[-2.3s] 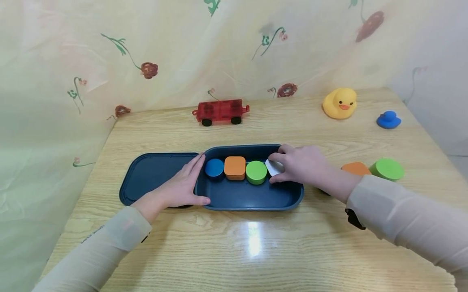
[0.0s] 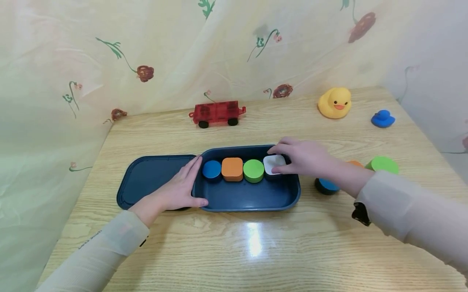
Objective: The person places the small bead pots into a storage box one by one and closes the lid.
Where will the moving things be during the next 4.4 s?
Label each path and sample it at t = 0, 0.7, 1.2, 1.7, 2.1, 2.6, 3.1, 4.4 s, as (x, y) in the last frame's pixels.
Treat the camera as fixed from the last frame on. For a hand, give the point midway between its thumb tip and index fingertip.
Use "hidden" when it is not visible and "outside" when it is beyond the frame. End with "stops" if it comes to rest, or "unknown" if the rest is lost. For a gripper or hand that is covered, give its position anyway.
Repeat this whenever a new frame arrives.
blue round bead pot: (327, 186) (327, 186) (327, 186) (328, 184) (324, 177) (307, 165) (280, 171) (216, 192)
right hand: (279, 163) (324, 174) (336, 183) (333, 184) (330, 176) (313, 166) (285, 170) (220, 193)

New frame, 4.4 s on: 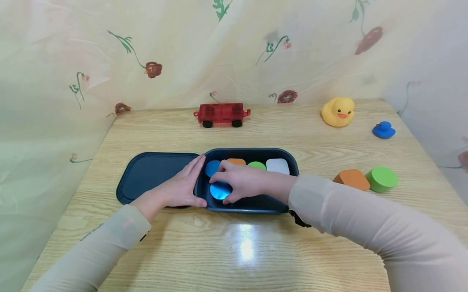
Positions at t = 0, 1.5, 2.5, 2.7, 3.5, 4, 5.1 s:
right hand: (224, 193) (220, 191) (273, 161) (287, 160) (336, 167) (348, 178) (347, 173)

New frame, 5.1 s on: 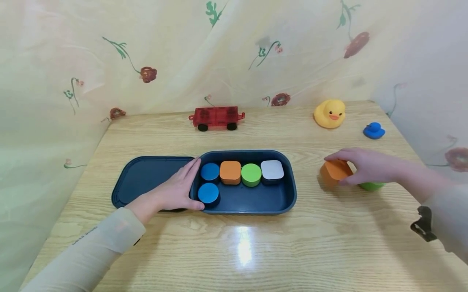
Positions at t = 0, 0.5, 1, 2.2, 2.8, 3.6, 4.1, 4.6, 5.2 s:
orange square bead pot: (336, 173) (319, 157) (292, 155) (238, 186) (233, 194) stops
right hand: (339, 173) (321, 158) (294, 156) (241, 186) (238, 194) (235, 195) (234, 191) (252, 183) (289, 171)

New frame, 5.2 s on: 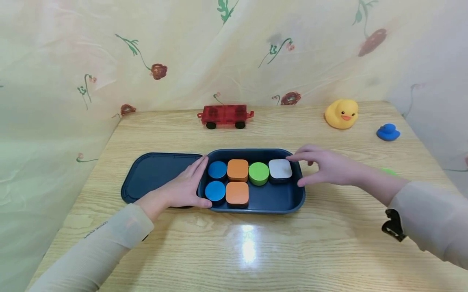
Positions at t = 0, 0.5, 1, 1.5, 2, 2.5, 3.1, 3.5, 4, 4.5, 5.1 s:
green round bead pot: (389, 173) (389, 173) (389, 173) (389, 173) (385, 180) (376, 170) (348, 155) (330, 145) (301, 158) (277, 181) (266, 193)
right hand: (298, 171) (337, 165) (357, 164) (378, 173) (387, 181) (378, 171) (350, 157) (332, 147) (303, 159) (280, 182) (269, 193)

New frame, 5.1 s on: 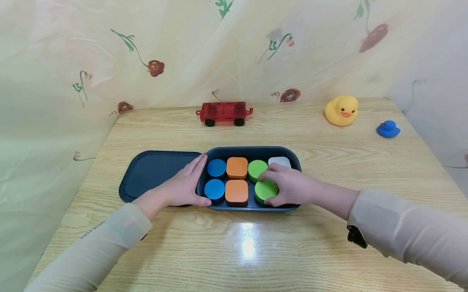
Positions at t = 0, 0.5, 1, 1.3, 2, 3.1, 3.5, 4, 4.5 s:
right hand: (269, 192) (267, 195) (265, 194) (264, 192) (276, 170) (303, 154) (305, 154) (303, 153) (301, 151)

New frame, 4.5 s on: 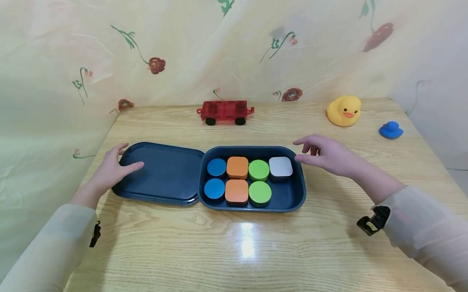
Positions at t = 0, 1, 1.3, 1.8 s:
dark blue storage box lid: (160, 174) (150, 163) (144, 150) (153, 126)
left hand: (142, 151) (130, 137) (118, 126) (127, 104)
right hand: (303, 152) (306, 143) (306, 139) (286, 131)

